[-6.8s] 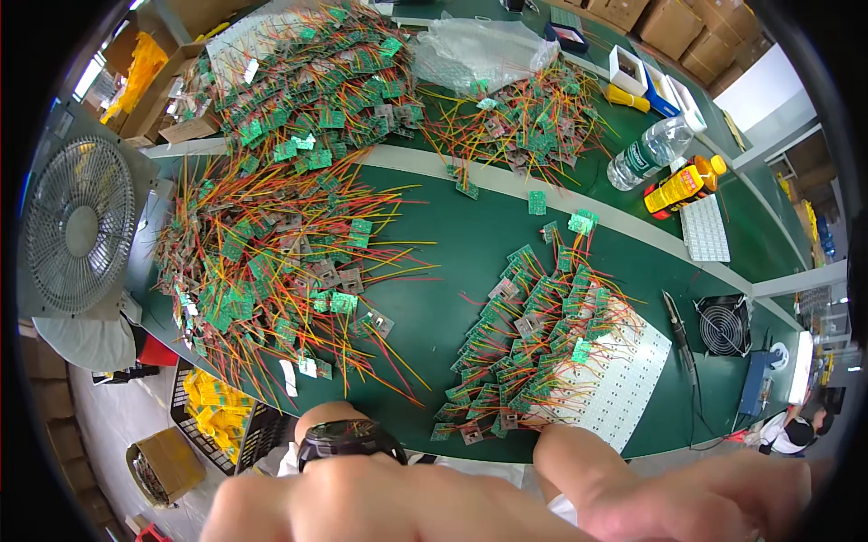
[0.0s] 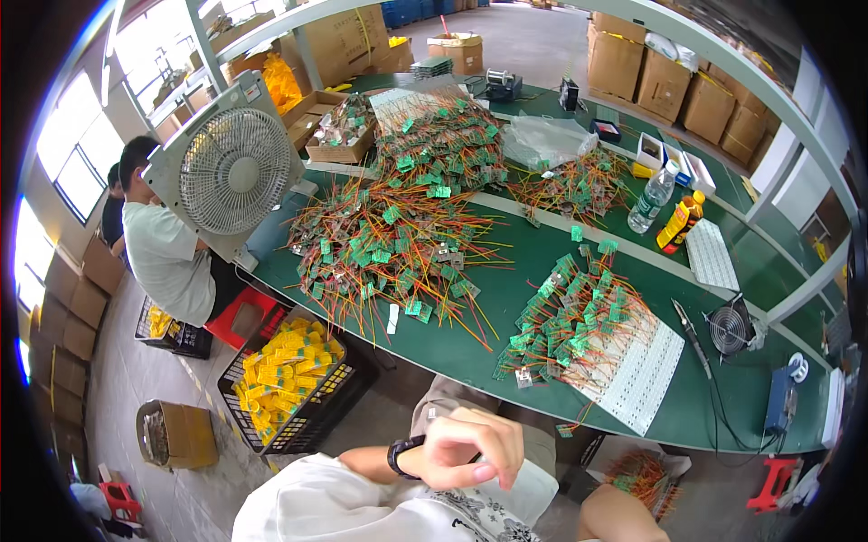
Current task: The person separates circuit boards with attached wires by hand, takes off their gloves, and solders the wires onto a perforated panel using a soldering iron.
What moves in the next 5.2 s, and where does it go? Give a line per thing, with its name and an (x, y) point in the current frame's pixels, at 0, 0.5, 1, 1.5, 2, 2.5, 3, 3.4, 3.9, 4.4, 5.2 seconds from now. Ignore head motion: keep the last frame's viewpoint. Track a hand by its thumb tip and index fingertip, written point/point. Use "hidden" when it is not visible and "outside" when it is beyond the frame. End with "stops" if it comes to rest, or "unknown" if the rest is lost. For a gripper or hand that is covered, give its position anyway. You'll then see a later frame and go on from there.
soldering iron: (693, 339) (693, 339) (693, 339) (693, 339) (700, 338) (704, 357) (703, 367) (705, 369) (709, 360) (720, 361) (717, 354)
green circuit board with wires: hidden hidden hidden hidden (447, 294) (513, 348) (554, 439) (548, 440) (545, 347) (558, 342) (614, 329)
green circuit board with wires: (564, 431) (564, 431) (564, 431) (564, 431) (564, 431) (564, 431) (564, 431) (557, 441) (548, 351) hidden hidden
left hand: (494, 468)/(497, 479) outside (472, 427)/(483, 425) (460, 295)/(464, 277) (461, 299)/(454, 294) (504, 354)/(515, 352) (563, 448)/(563, 424) (567, 446)/(560, 436) (554, 356)/(562, 339) (563, 335)/(569, 333) (627, 331)/(620, 335)

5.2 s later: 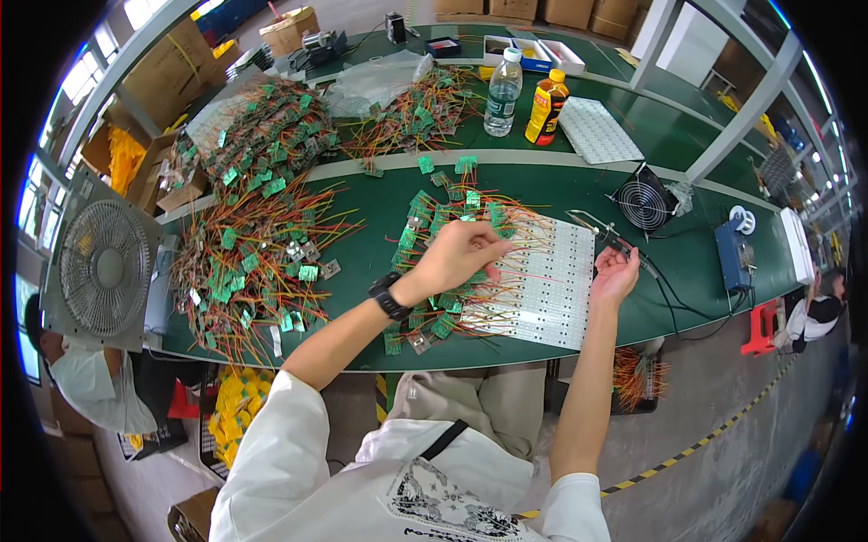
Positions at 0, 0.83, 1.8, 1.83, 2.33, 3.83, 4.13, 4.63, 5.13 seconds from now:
soldering iron: (616, 241) (621, 244) (613, 263) (613, 264) (607, 269) (612, 268) stops
left hand: (501, 248)/(497, 255) (552, 234)/(549, 231) (537, 256)/(536, 256) (537, 256)/(536, 256) (531, 257)/(530, 255) (548, 266)/(542, 259) (549, 265)/(544, 258) (548, 280)/(542, 267) (543, 264)/(538, 262)
right hand: (639, 248)/(619, 240) (630, 249)/(627, 247) (623, 262)/(621, 258) (623, 264)/(622, 259) (613, 274)/(614, 266) (623, 270)/(622, 264) stops

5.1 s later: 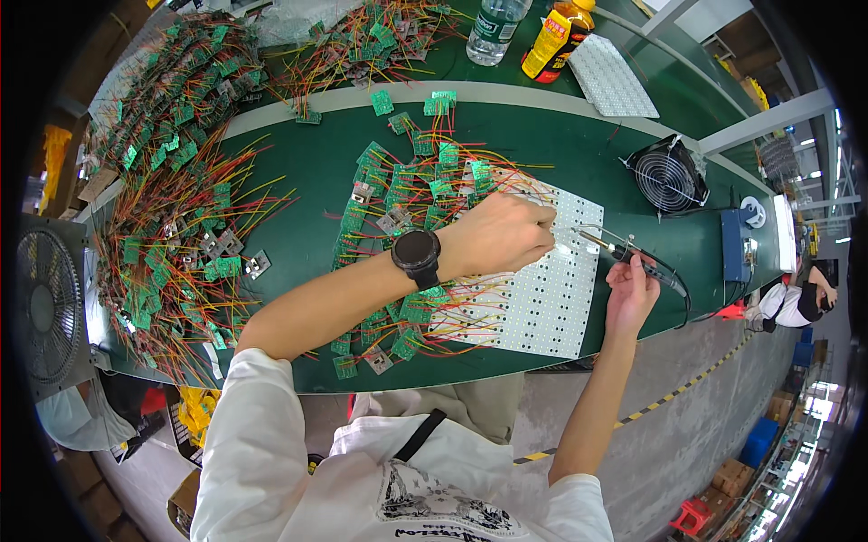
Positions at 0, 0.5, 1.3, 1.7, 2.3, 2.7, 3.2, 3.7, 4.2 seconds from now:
right hand: (639, 257)/(633, 248) (623, 263)/(622, 253) (618, 266)/(618, 253) (618, 266)/(618, 253) (623, 265)/(621, 254) (630, 264)/(626, 252) (620, 265)/(619, 254) (619, 265)/(618, 254) (626, 264)/(624, 252)

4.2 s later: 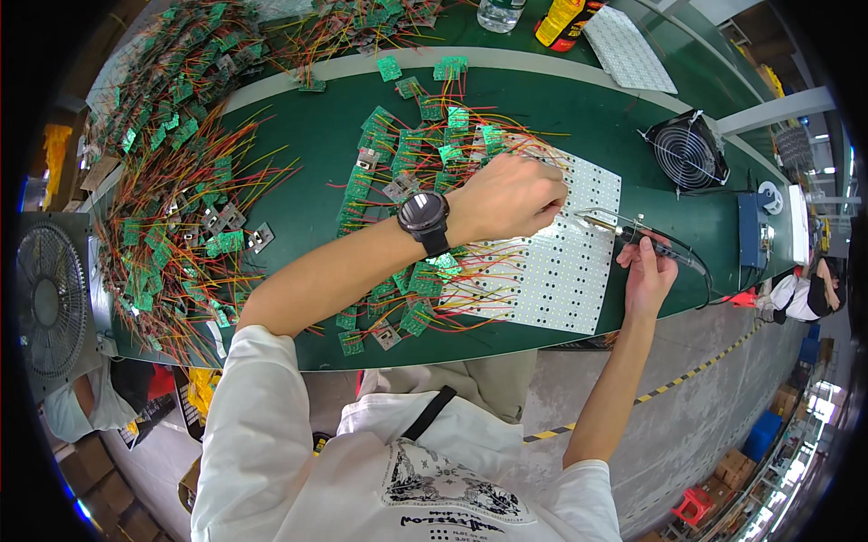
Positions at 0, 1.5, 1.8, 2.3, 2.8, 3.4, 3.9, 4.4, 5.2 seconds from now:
soldering iron: (637, 236) (632, 221) (630, 217) (636, 224) (634, 227) (633, 225) (648, 219) (647, 219) (645, 227)
green circuit board with wires: hidden (241, 318) (242, 311) (244, 325) (248, 317) (255, 323) (254, 335) (267, 318) (470, 194)
left hand: (547, 209)/(545, 204) (247, 301)/(230, 292) (251, 298)/(235, 299) (251, 314)/(234, 298) (254, 312)/(236, 300) (261, 319)/(236, 300) (259, 327)/(254, 311) (264, 309)/(257, 306) (496, 183)/(492, 179)
right hand: (644, 240)/(641, 228) (630, 217)/(624, 210) (630, 217)/(626, 210) (635, 222)/(630, 215) (637, 227)/(634, 220) (639, 227)/(633, 222) (646, 217)/(641, 212) (648, 217)/(642, 211) (647, 226)/(642, 218)

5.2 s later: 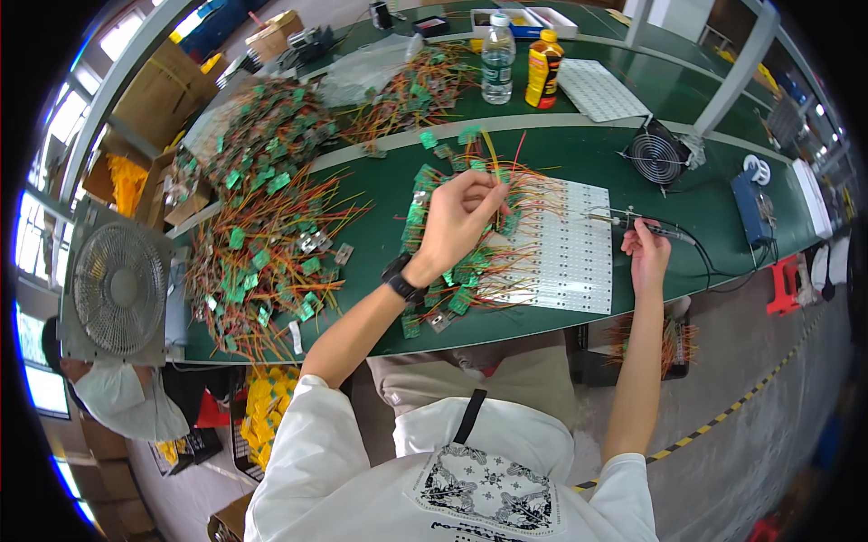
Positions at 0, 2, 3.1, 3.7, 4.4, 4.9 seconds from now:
left hand: (502, 192)/(501, 193) (554, 224)/(553, 223) (555, 226)/(553, 223) (545, 264)/(551, 244) (557, 236)/(552, 230) (551, 227)/(549, 224)

